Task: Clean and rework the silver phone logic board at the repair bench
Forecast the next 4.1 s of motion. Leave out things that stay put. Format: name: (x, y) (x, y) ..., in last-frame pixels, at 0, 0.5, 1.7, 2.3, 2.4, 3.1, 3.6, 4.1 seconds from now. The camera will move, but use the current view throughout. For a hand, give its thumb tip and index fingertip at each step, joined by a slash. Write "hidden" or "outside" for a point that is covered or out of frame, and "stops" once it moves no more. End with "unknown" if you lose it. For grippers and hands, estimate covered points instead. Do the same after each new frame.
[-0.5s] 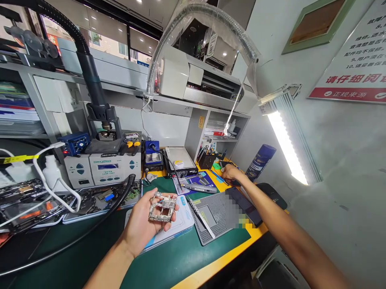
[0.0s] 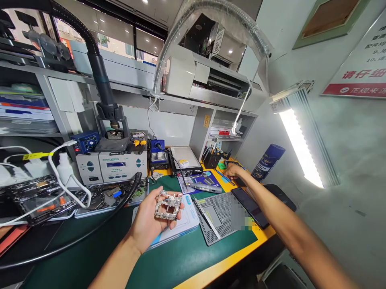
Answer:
left hand: (167, 189)/(180, 193) (167, 188)/(179, 194) (162, 188)/(176, 191) (160, 187)/(175, 189) (159, 188)/(174, 189) (159, 187)/(169, 187) (159, 190)/(168, 189) (160, 188)/(174, 189)

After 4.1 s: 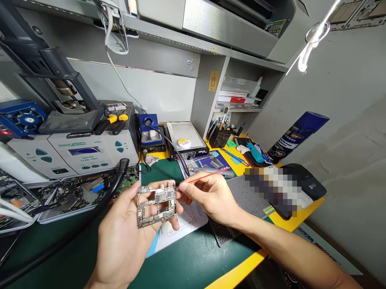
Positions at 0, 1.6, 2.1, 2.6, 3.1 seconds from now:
silver phone logic board: (156, 204) (153, 204) (158, 207) (166, 212) (172, 218)
blue cleaner spray can: (294, 139) (294, 139) (300, 137) (305, 135) (368, 230)
blue spray can cap: (314, 122) (314, 122) (331, 119) (348, 116) outside
left hand: (146, 186)/(168, 185) (149, 189)/(163, 184) (168, 195)/(167, 187) (180, 204)/(180, 200) (177, 204)/(174, 196)
right hand: (182, 186)/(180, 192) (239, 167)/(240, 161) unknown

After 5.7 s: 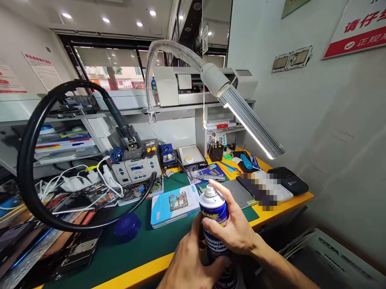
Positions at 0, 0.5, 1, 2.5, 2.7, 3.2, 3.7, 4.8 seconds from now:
silver phone logic board: (179, 201) (180, 200) (174, 174) (180, 171) (180, 172) (181, 172) (177, 167) (180, 162)
blue cleaner spray can: (217, 237) (231, 230) (215, 192) (212, 190) stops
left hand: (219, 251)/(212, 218) (177, 207)/(179, 199) (173, 180)/(174, 171) (179, 179)/(180, 164) (179, 180)/(180, 166) (180, 180)/(181, 166) (178, 176)/(176, 161) (181, 175)/(175, 156)
right hand: (206, 220)/(209, 182) (209, 206)/(205, 174) (191, 181)/(184, 160) (191, 181)/(185, 160) (192, 181)/(185, 160) (192, 182)/(186, 160) (192, 184)/(183, 164) (193, 187)/(183, 166)

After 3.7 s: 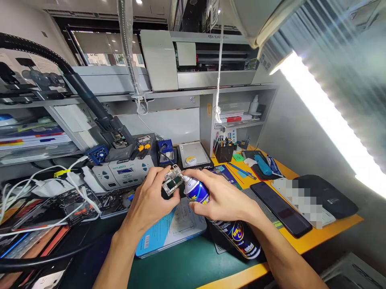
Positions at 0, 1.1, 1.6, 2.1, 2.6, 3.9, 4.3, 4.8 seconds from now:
silver phone logic board: (173, 180) (176, 173) (178, 180) (178, 180) (179, 183) (178, 183) (178, 206) (179, 207)
blue cleaner spray can: (226, 222) (225, 224) (227, 217) (228, 215) (224, 217) (229, 216) (237, 209) (239, 206)
left hand: (174, 187)/(173, 166) (179, 185)/(171, 161) (172, 175)/(184, 180) (171, 174)/(183, 178) (175, 177)/(184, 174) (175, 186)/(177, 182) (177, 213)/(180, 194) unknown
right hand: (194, 205)/(182, 174) (195, 211)/(181, 178) (201, 200)/(192, 167) (200, 200)/(192, 168) (197, 203)/(188, 169) (204, 199)/(194, 165) (211, 191)/(208, 155) (213, 188)/(210, 158)

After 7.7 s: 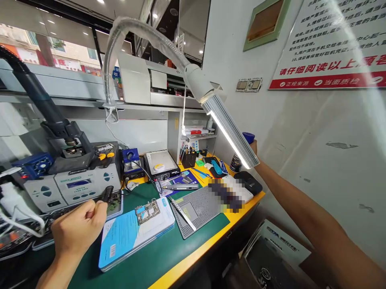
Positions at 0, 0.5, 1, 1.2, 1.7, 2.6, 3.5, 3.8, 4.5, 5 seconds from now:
left hand: (99, 206)/(83, 226) (102, 205)/(87, 225) (128, 207)/(121, 215) (139, 217)/(136, 206) (141, 220)/(139, 210) (140, 222)/(138, 212) (134, 223)/(135, 211) stops

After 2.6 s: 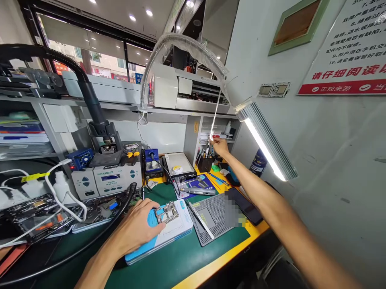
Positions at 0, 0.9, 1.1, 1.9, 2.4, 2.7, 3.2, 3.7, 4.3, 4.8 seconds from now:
left hand: (162, 220)/(160, 210) (157, 221)/(157, 209) (158, 221)/(158, 209) (159, 222)/(158, 209) (159, 222)/(158, 209) (160, 223)/(158, 210) (159, 229)/(156, 210) (158, 232)/(154, 209) (158, 232)/(155, 210) (157, 225)/(156, 210)

